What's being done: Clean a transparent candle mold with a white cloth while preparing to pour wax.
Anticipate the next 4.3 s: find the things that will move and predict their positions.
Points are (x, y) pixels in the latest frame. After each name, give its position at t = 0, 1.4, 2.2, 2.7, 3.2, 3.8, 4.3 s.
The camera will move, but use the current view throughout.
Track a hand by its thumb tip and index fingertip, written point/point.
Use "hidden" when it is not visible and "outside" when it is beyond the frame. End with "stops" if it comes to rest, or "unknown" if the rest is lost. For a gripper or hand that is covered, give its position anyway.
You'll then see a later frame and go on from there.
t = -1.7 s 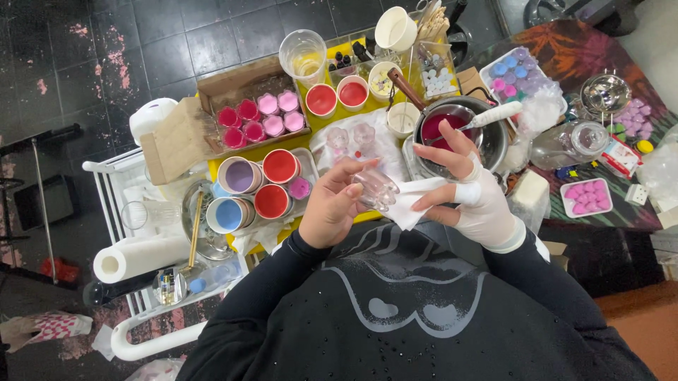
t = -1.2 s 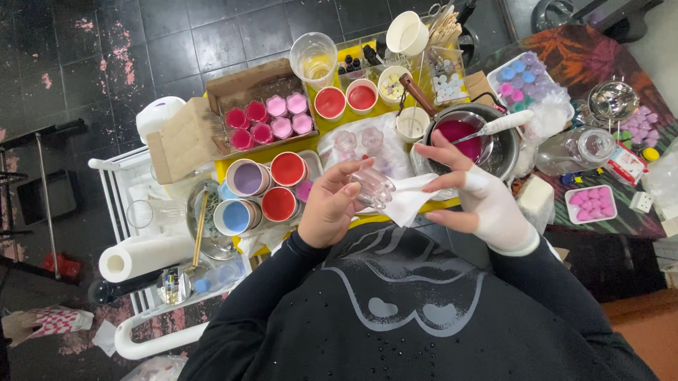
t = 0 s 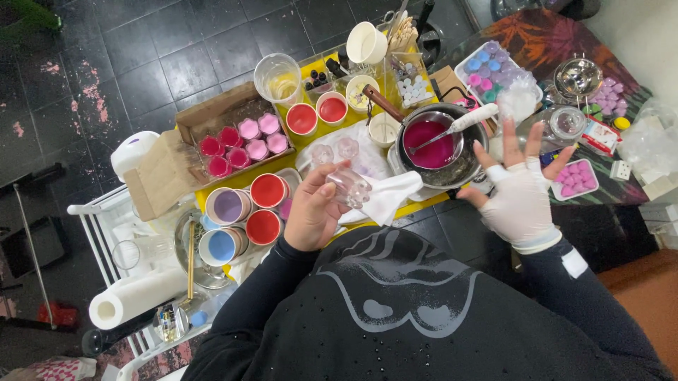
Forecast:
transparent candle mold: (351, 187) (363, 215) (371, 226) (365, 228) (371, 231) (370, 215) (367, 208)
white wiping cloth: (390, 197) (390, 242) (392, 253) (387, 251) (399, 252) (396, 232) (387, 229)
left hand: (331, 184)/(338, 167) (347, 199)/(367, 195) (364, 214)/(376, 211) (360, 218)/(367, 209) (366, 220)/(376, 213) (361, 210)/(372, 193) (355, 199)/(367, 190)
right hand: (456, 191)/(477, 148) (415, 220)/(372, 206) (394, 242)/(385, 219) (387, 245)/(375, 224) (396, 235)/(376, 212) (427, 221)/(376, 201) (441, 183)/(384, 207)

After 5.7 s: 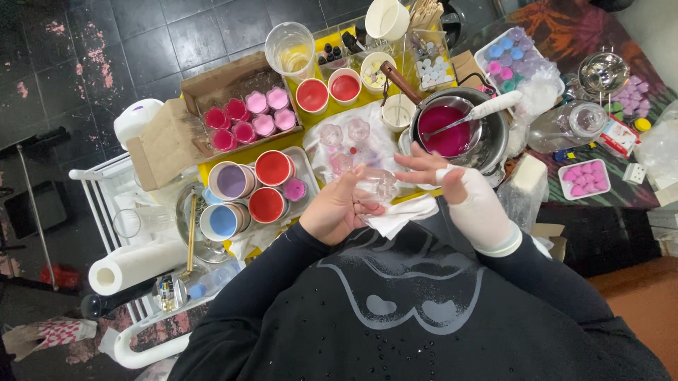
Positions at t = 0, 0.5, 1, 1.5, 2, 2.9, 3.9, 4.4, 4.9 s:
transparent candle mold: (376, 187) (363, 186) (363, 181) (363, 186) (367, 193) (351, 189) (358, 183) (365, 191) (367, 198)
white wiping cloth: (402, 215) (391, 215) (388, 213) (388, 216) (399, 218) (386, 214) (397, 189) (404, 200) (402, 208)
left hand: (352, 167)/(376, 174) (343, 167)/(369, 176) (341, 162)/(366, 173) (338, 168)/(357, 176) (344, 169)/(371, 171) (328, 182)/(348, 167) (348, 187)/(346, 163) (344, 185)/(357, 170) (349, 187)/(362, 174)
right hand: (454, 173)/(397, 177) (452, 181)/(457, 137) (462, 177)/(494, 121) (467, 156)/(546, 102) (490, 156)/(522, 97) (401, 221)/(385, 189) (407, 201)/(396, 183) (403, 209)/(398, 191) (401, 215)/(398, 202)

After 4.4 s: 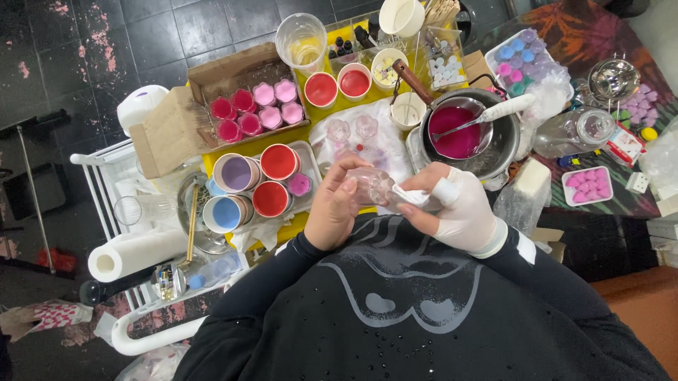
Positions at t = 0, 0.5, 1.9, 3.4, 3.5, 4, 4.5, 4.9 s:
transparent candle mold: (371, 186) (372, 193) (374, 191) (385, 196) (384, 195) (385, 189) (409, 180) (431, 146)
white wiping cloth: (411, 197) (408, 204) (408, 212) (413, 221) (415, 223) (420, 220) (437, 213) (453, 186)
left hand: (351, 179)/(364, 165) (355, 182)/(369, 169) (365, 192)/(370, 169) (381, 202)/(378, 173) (379, 202)/(377, 173) (380, 193)/(378, 167) (402, 178)/(404, 155) (417, 136)/(427, 125)
right hand: (409, 206)/(405, 188) (407, 212)/(406, 198) (411, 204)/(413, 191) (410, 209)/(407, 195) (410, 207)/(406, 195) (410, 190)/(408, 196) (444, 168)/(435, 178) (483, 157)/(475, 154)

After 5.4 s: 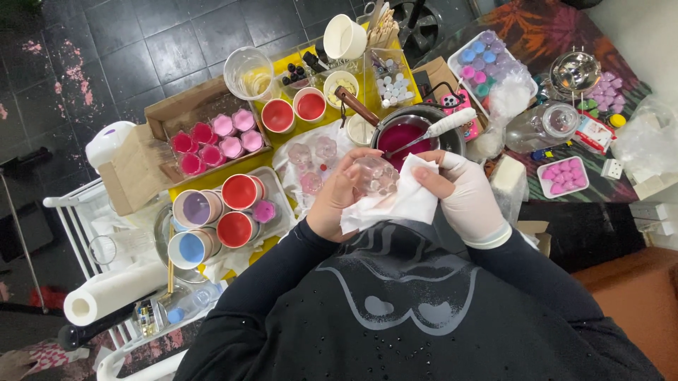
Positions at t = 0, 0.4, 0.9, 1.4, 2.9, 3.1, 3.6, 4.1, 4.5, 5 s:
transparent candle mold: (374, 177) (378, 176) (383, 175) (350, 180) (306, 223) (307, 222) (314, 212) (380, 155) (385, 139) (355, 159)
white wiping cloth: (400, 201) (404, 200) (408, 195) (377, 196) (356, 252) (348, 255) (380, 243) (428, 226) (457, 216) hidden
left hand: (352, 164)/(376, 153) (360, 166)/(381, 157) (369, 164)/(383, 153) (337, 171)/(348, 158) (289, 238)/(290, 202) (295, 240)/(293, 206) (307, 234)/(299, 200) (374, 163)/(375, 134) (375, 137)/(380, 116) (344, 155)/(350, 135)
right hand: (420, 169)/(412, 163) (414, 161)/(408, 155) (446, 129)/(427, 134) (427, 186)/(418, 153) (355, 210)/(351, 202) (336, 214)/(333, 207) (372, 218)/(366, 181) (417, 185)/(398, 139) (441, 170)/(423, 133) (446, 183)/(424, 141)

